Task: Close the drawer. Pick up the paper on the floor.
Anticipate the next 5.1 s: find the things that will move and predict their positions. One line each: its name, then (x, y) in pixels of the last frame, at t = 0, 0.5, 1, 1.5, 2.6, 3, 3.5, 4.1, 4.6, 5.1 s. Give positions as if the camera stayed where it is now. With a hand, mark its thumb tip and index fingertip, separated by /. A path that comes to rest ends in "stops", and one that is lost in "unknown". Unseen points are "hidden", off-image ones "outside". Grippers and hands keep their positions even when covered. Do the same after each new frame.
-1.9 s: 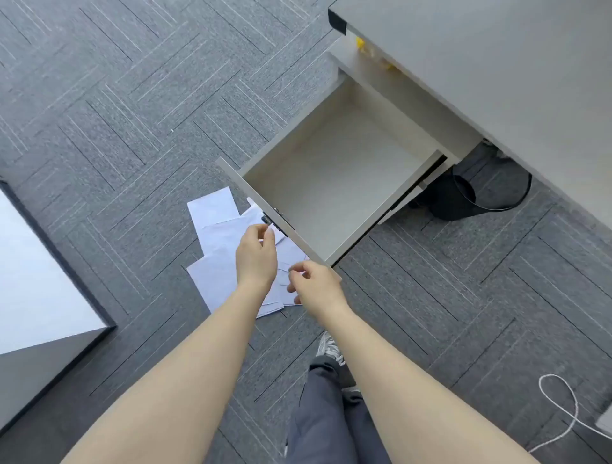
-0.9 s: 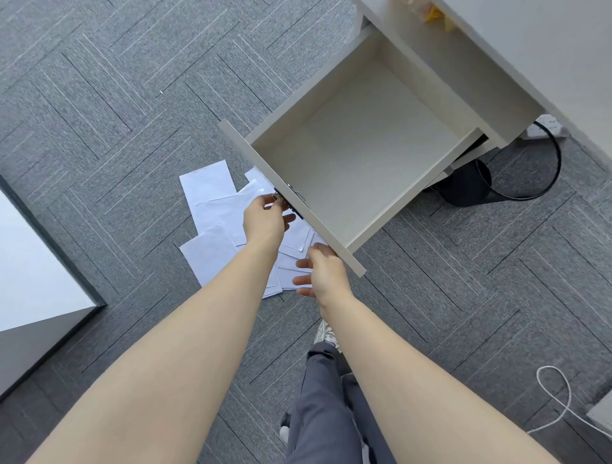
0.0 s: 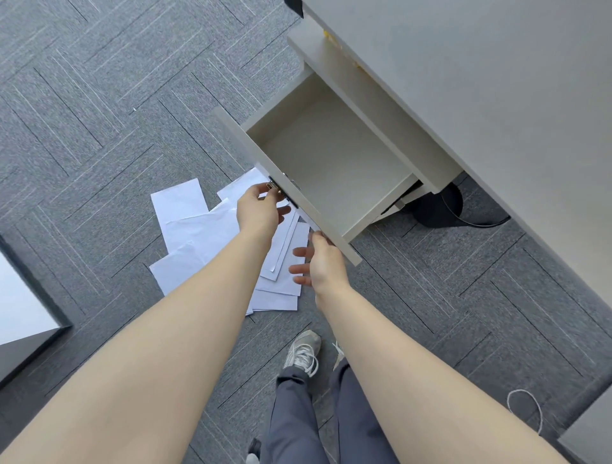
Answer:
grey cabinet drawer: (320, 165) (338, 145) (346, 136) (351, 133) (353, 132) (355, 136) (355, 136) (355, 136) (355, 136) hidden
small silver key: (274, 188) (302, 159) (325, 136) (338, 125) (344, 122) (343, 121) (342, 121) (343, 124) (343, 124) hidden
left hand: (273, 188)/(275, 188) (303, 162)/(302, 156) (328, 140)/(324, 134) (339, 133)/(335, 122) (339, 127)/(330, 128) (333, 131)/(330, 133) (342, 121)/(341, 139) (273, 188)/(289, 199) (195, 272)/(212, 274) (189, 302)/(191, 297)
right hand: (317, 235)/(304, 236) (348, 203)/(336, 209) (375, 181)/(360, 184) (388, 169)/(372, 175) (390, 165)/(377, 170) (389, 166)/(373, 169) (388, 166)/(371, 168) (326, 191)/(319, 190) (232, 255)/(228, 254) (221, 276)/(222, 271)

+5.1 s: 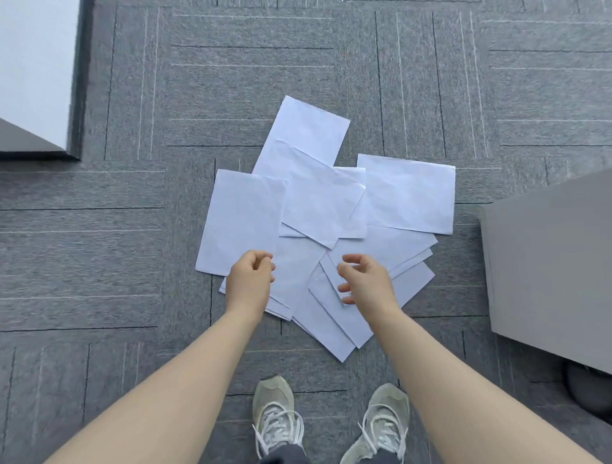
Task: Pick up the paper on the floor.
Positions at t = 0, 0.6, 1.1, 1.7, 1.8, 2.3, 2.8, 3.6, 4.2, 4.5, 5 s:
white paper stack: (239, 222) (239, 222) (239, 222) (245, 229) (246, 230) (244, 227) (263, 225) (247, 234) (238, 236) stops
overlapping white paper sheets: (318, 199) (318, 199) (318, 199) (313, 205) (312, 207) (308, 214) (312, 217) (280, 287) (273, 288) (274, 285) (274, 283)
white paper sheet: (292, 268) (292, 268) (292, 268) (292, 268) (292, 268) (292, 268) (292, 268) (292, 268) (298, 223) (293, 210) (293, 201)
left hand: (264, 261)/(274, 257) (256, 240)/(253, 238) (247, 237)/(212, 227) (246, 243)/(212, 229) (243, 242)/(209, 234) (231, 242)/(202, 244) (248, 250)/(248, 246) (242, 261)/(236, 257) (233, 262)/(228, 257) (235, 259)/(230, 255) (235, 257)/(230, 254)
right hand: (342, 265)/(342, 257) (338, 228)/(351, 216) (340, 217)/(368, 202) (336, 220)/(342, 218) (336, 224)/(337, 221) (323, 227)/(327, 227) (315, 242)/(314, 237) (326, 216)/(331, 207) (323, 209)/(324, 197) (323, 176)/(342, 168) (316, 193)/(323, 192)

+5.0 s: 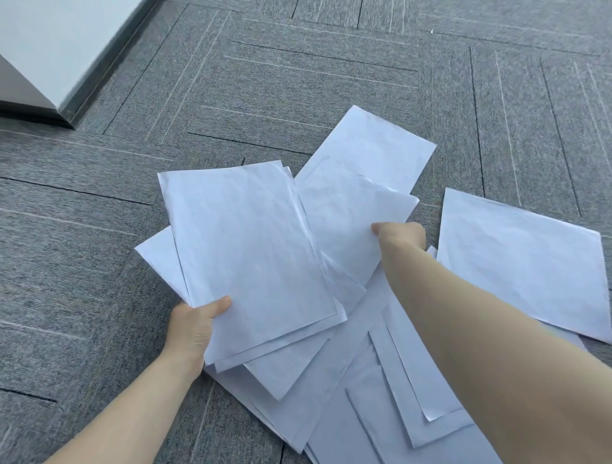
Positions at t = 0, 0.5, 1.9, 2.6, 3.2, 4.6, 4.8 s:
white paper stack: (249, 258) (256, 264) (281, 261) (278, 298) (277, 298) (290, 288) (289, 287)
white paper sheet: (373, 158) (367, 151) (289, 200) (245, 224) (240, 225) hidden hidden
white paper sheet: (349, 225) (351, 231) (343, 343) (304, 351) (302, 354) (309, 330) (308, 331)
white paper sheet: (526, 260) (526, 260) (526, 260) (526, 260) (527, 263) (458, 302) (456, 299)
overlapping white paper sheets: (426, 378) (426, 378) (426, 378) (426, 378) (426, 378) (466, 432) (455, 429)
left hand: (232, 300)/(225, 292) (236, 303)/(230, 294) (259, 304)/(262, 312) (250, 332)/(249, 320) (250, 331)/(252, 320) (269, 310)/(270, 296) (269, 312)/(270, 297)
right hand: (379, 227)/(387, 230) (392, 214)/(390, 211) (364, 279)/(366, 286) (456, 303)/(459, 269) (474, 284)/(458, 273) (477, 356)/(551, 357) (488, 355)/(551, 352)

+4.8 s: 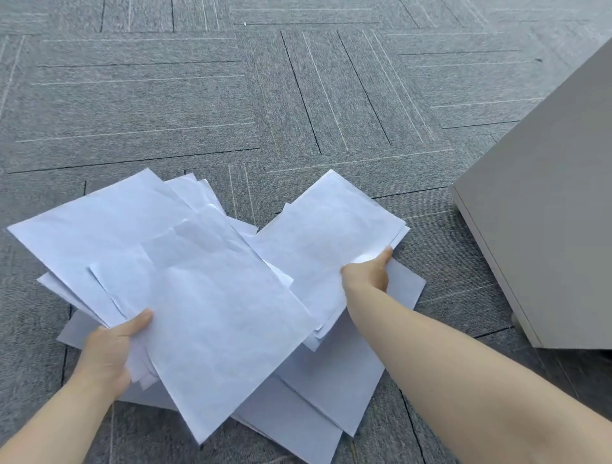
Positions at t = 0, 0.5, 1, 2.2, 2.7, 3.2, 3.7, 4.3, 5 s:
white paper stack: (167, 282) (177, 285) (193, 277) (199, 289) (200, 301) (232, 312) (216, 307) (190, 306) (191, 306)
white paper sheet: (215, 318) (223, 316) (234, 312) (236, 323) (236, 338) hidden hidden hidden hidden
white paper sheet: (325, 239) (346, 302) (347, 305) (337, 272) (361, 188) (250, 280) (212, 292) (186, 294) (186, 293)
overlapping white paper sheets: (323, 330) (330, 405) (329, 405) (346, 375) (345, 298) (269, 386) (234, 393) hidden hidden
pair of white paper sheets: (292, 421) (292, 421) (292, 421) (292, 421) (292, 421) (292, 421) (292, 421) (326, 330) (323, 329)
left hand: (150, 311)/(152, 300) (159, 309)/(163, 298) (176, 303)/(177, 291) (176, 311)/(178, 299) (174, 318)/(172, 310) (182, 301)/(195, 311) (173, 328)/(174, 318) (150, 329)/(148, 317) (148, 330)/(147, 317)
right hand: (348, 269)/(388, 248) (373, 324)/(412, 280) (382, 310)/(412, 309) (378, 259)/(375, 266) (413, 178)/(417, 191) (289, 252)/(290, 259) (309, 259)/(321, 244) (320, 262)/(325, 259) (304, 253)/(327, 224)

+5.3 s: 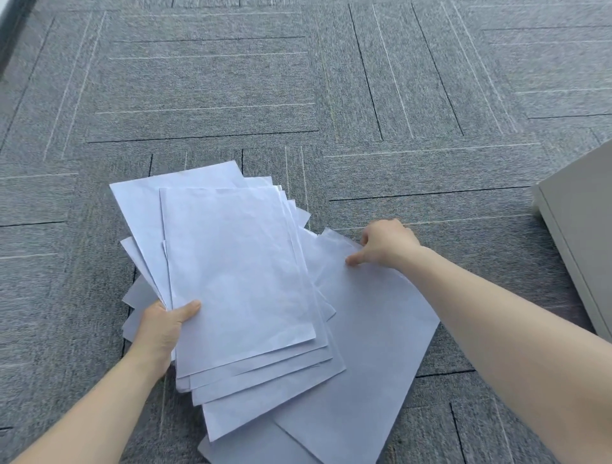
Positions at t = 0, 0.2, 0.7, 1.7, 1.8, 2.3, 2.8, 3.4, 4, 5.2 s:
white paper stack: (239, 287) (238, 285) (234, 287) (198, 276) (201, 277) (216, 275) (231, 290) (241, 283) (276, 276) (327, 268)
white paper sheet: (239, 275) (238, 274) (234, 274) (196, 269) (198, 270) (215, 268) hidden hidden hidden hidden
pair of white paper sheets: (363, 349) (365, 354) (346, 408) (394, 237) (401, 206) (426, 123) (273, 196) (228, 273) (245, 273) (309, 250)
few white paper sheets: (139, 298) (139, 298) (139, 298) (139, 298) (139, 298) (139, 298) (139, 298) (139, 298) (139, 298) (209, 213)
left hand: (200, 303)/(200, 292) (201, 302)/(200, 292) (196, 303)/(195, 291) (171, 303)/(166, 297) (173, 303)/(169, 298) (187, 301)/(181, 291) (196, 295)/(196, 287) (210, 298)/(205, 286) (239, 289)/(237, 274) (205, 258)/(160, 265)
right hand: (345, 260)/(369, 253) (344, 262)/(365, 253) (336, 308)/(333, 298) (439, 184)/(438, 174) (454, 173)/(455, 165) (472, 157)/(485, 155) (349, 228)/(353, 221) (297, 295)/(301, 293) (316, 264)/(314, 255) (364, 268)/(361, 258)

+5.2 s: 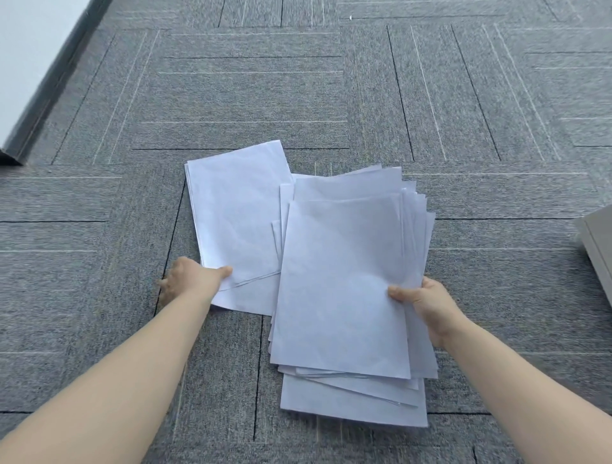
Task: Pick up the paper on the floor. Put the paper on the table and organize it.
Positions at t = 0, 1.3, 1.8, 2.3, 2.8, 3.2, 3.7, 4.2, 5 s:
white paper stack: (349, 287) (365, 292) (344, 288) (335, 261) (323, 253) (336, 205) outside hidden hidden
few white paper sheets: (239, 225) (299, 239) (340, 257) (326, 230) (309, 233) (319, 191) outside hidden hidden
left hand: (230, 267)/(188, 270) (254, 285)/(249, 276) (298, 310)/(296, 301) (295, 262)/(276, 251) (291, 271)/(287, 255) (306, 236)/(297, 225) (397, 49)/(380, 23) unknown
right hand: (387, 292)/(385, 280) (389, 286)/(386, 276) (376, 288)/(379, 278) (379, 280)/(377, 267) (369, 257)/(363, 254) (390, 231)/(387, 227) outside unknown

